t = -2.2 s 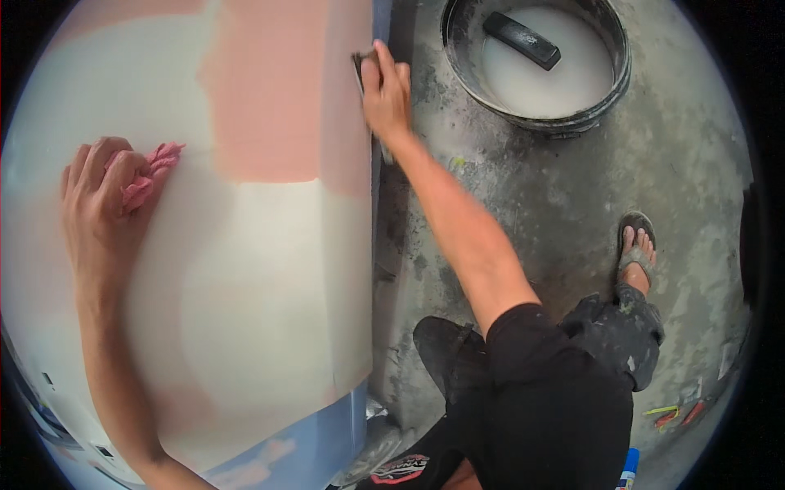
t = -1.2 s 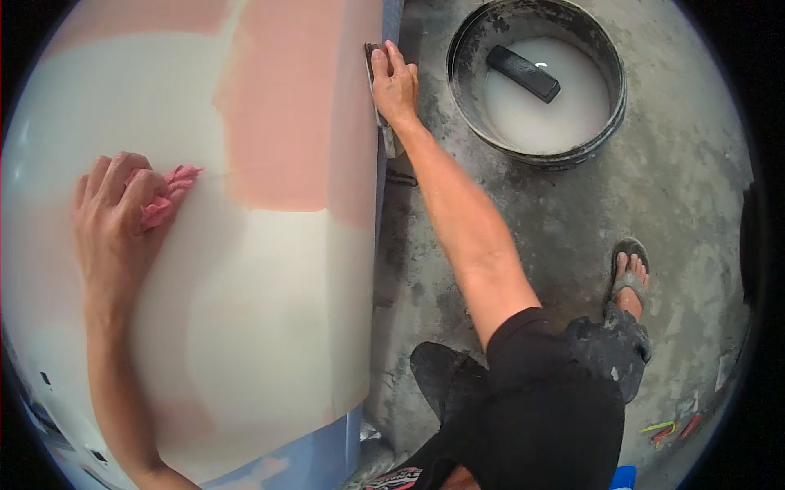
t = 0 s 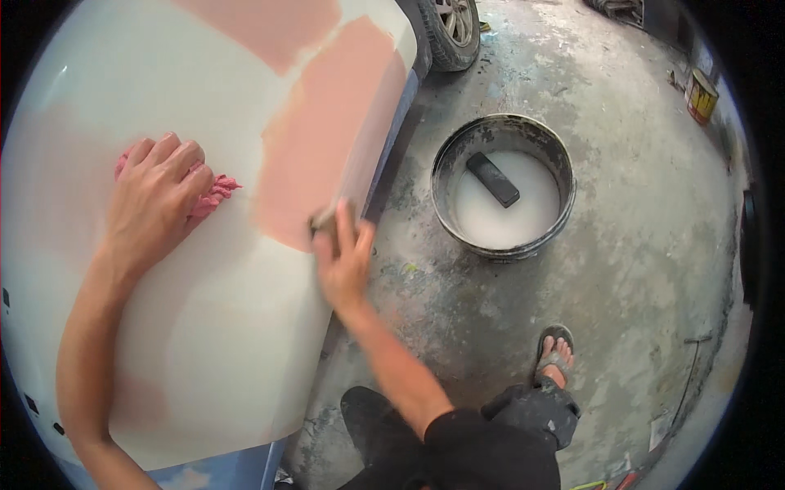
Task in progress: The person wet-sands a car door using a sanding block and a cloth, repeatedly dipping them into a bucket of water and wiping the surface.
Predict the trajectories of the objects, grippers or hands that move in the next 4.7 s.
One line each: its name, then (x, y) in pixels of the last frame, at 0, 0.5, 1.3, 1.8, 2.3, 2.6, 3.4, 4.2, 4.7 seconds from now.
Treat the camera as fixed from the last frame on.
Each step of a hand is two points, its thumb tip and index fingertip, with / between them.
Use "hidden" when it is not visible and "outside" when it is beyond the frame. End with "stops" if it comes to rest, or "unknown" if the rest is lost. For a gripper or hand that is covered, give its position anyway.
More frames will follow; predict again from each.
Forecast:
pink cloth: (206, 194) (219, 179) (489, 170) hidden hidden hidden (564, 201) stops
brown sanding block with sandpaper: (329, 235) (348, 244) (401, 301) (393, 295) (408, 292) (432, 284) (420, 295) (415, 303) (424, 292)
left hand: (202, 193)/(193, 184) (220, 195)/(212, 180) (448, 210)/(443, 196) (492, 236)/(482, 234) (351, 195)/(344, 169) (367, 202)/(376, 148) (336, 308)/(348, 258) (376, 160)/(384, 108) (351, 268)/(357, 210)
right hand: (319, 220)/(346, 189) (349, 228)/(371, 203) (419, 264)/(395, 272) (418, 258)/(402, 262) (422, 257)/(423, 262) (444, 249)/(442, 254) (430, 259)/(415, 267) (433, 266)/(426, 272) (435, 257)/(426, 265)

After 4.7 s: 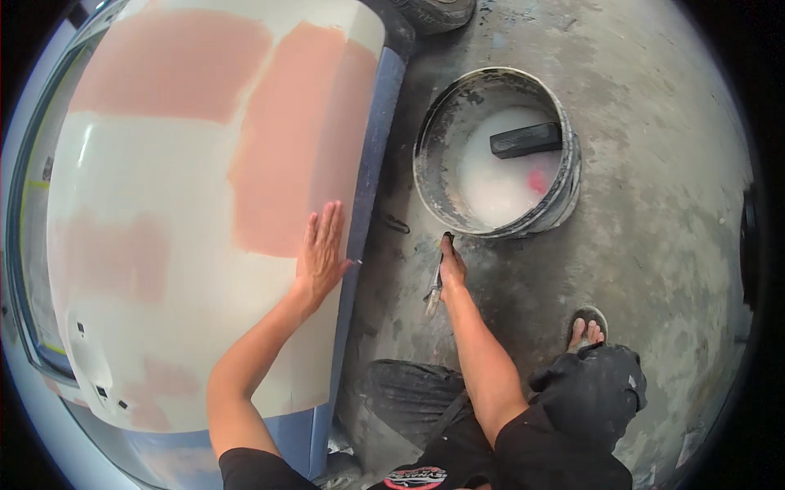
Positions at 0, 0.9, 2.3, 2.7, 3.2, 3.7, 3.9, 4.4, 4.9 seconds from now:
pink cloth: (538, 181) (538, 181) (538, 181) (538, 181) (538, 181) (538, 181) (538, 181) (538, 181) (518, 189)
brown sanding block with sandpaper: (439, 273) (434, 283) (442, 286) (441, 288) (429, 293) (443, 282) (462, 276) (453, 279) (440, 267)
left hand: (349, 263)/(341, 212) (349, 166)/(333, 114) (365, 175)/(362, 129) (351, 269)/(349, 224) (354, 229)/(352, 181) (353, 219)/(352, 172) (349, 272)/(345, 229) (535, 183)/(525, 171) (552, 180)/(546, 191)
right hand: (444, 237)/(442, 244) (443, 243)/(444, 250) (449, 254)/(449, 261) (448, 254)/(442, 262) (434, 259)/(433, 268) (448, 252)/(444, 259) (447, 249)/(441, 259) (465, 247)/(454, 259) (463, 246)/(459, 250)

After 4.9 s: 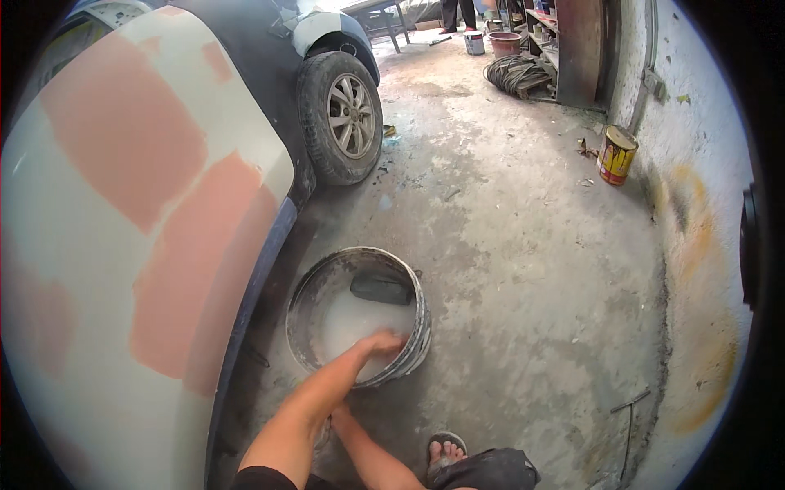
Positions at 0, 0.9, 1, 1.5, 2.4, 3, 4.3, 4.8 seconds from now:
pink cloth: (386, 342) (355, 356) (309, 332) (137, 248) (393, 362) (448, 271) (141, 221) (109, 209)
brown sanding block with sandpaper: (303, 403) (281, 381) (279, 382) (226, 332) (264, 396) (279, 371) (214, 335) (226, 314)
left hand: (410, 336)/(404, 343) (377, 332)/(380, 346) (333, 313)/(336, 313) (139, 266)/(140, 243) (405, 377)/(387, 370) (451, 275)/(438, 284) (134, 225)/(143, 213) (97, 217)/(110, 194)
right hand: (324, 386)/(320, 388) (276, 367)/(273, 370) (277, 346)/(282, 348) (206, 334)/(235, 314) (251, 391)/(270, 384) (267, 365)/(286, 358) (199, 343)/(225, 318) (215, 315)/(241, 294)

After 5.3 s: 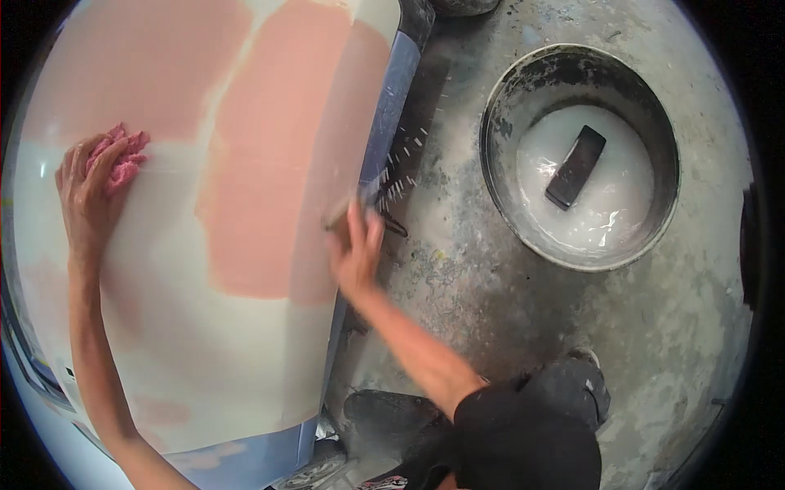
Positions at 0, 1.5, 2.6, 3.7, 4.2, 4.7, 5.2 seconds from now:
brown sanding block with sandpaper: (347, 225) (346, 226) (359, 106) (289, 238) (315, 239) (328, 241) (344, 231)
right hand: (327, 220)/(357, 184) (332, 220)/(361, 187) (328, 132)/(360, 94) (283, 233)/(294, 192) (303, 242)/(318, 203) (310, 242)/(334, 203) (321, 233)/(348, 194)

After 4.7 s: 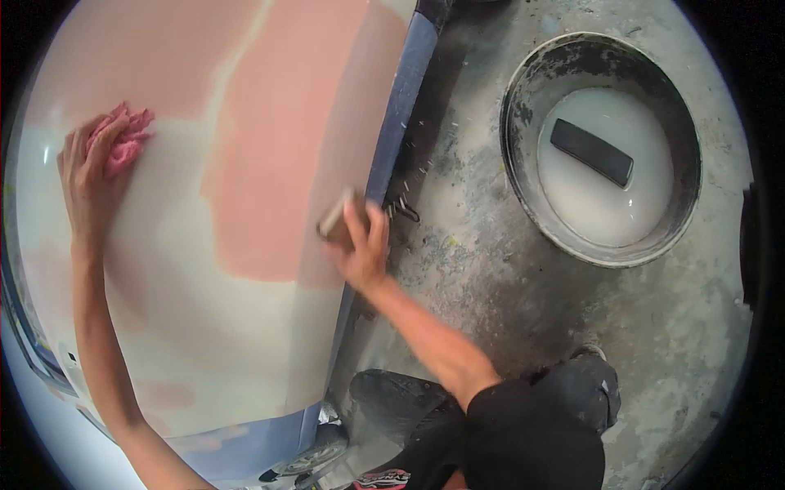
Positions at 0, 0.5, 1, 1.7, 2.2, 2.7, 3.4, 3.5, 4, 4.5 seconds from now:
brown sanding block with sandpaper: (345, 222) (362, 211) (363, 210) (404, 93) (401, 95) (400, 109) (354, 223) (376, 141) (369, 133) (352, 125)
right hand: (326, 222)/(352, 183) (337, 213)/(366, 175) (342, 207)/(374, 173) (381, 103)/(414, 79) (376, 107)/(410, 84) (374, 117)/(409, 92) (335, 220)/(365, 181) (353, 154)/(387, 118) (347, 154)/(383, 115) (329, 156)/(357, 110)

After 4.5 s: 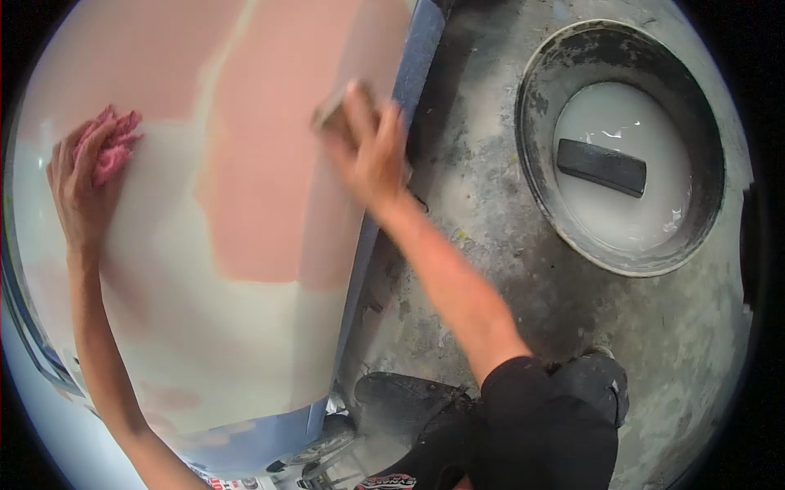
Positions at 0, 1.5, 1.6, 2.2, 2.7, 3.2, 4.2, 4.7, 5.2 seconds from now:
pink cloth: (110, 143) (114, 134) (114, 137) (109, 147) (107, 147) (106, 150) (111, 149) (110, 154) (152, 123)
brown sanding block with sandpaper: (345, 119) (387, 73) (382, 80) (355, 179) (357, 199) (341, 244) (359, 205) (358, 212) (361, 240)
left hand: (115, 155)/(112, 121) (116, 148)/(109, 112) (114, 149)/(108, 114) (112, 154)/(106, 123) (110, 156)/(105, 124) (109, 157)/(103, 124) (114, 156)/(111, 123) (115, 156)/(111, 124) (168, 122)/(163, 101)
right hand: (322, 152)/(349, 103) (351, 92)/(389, 60) (351, 101)/(390, 67) (337, 183)/(372, 143) (336, 199)/(373, 158) (325, 247)/(349, 206) (338, 209)/(373, 167) (342, 197)/(377, 159) (346, 249)/(371, 211)

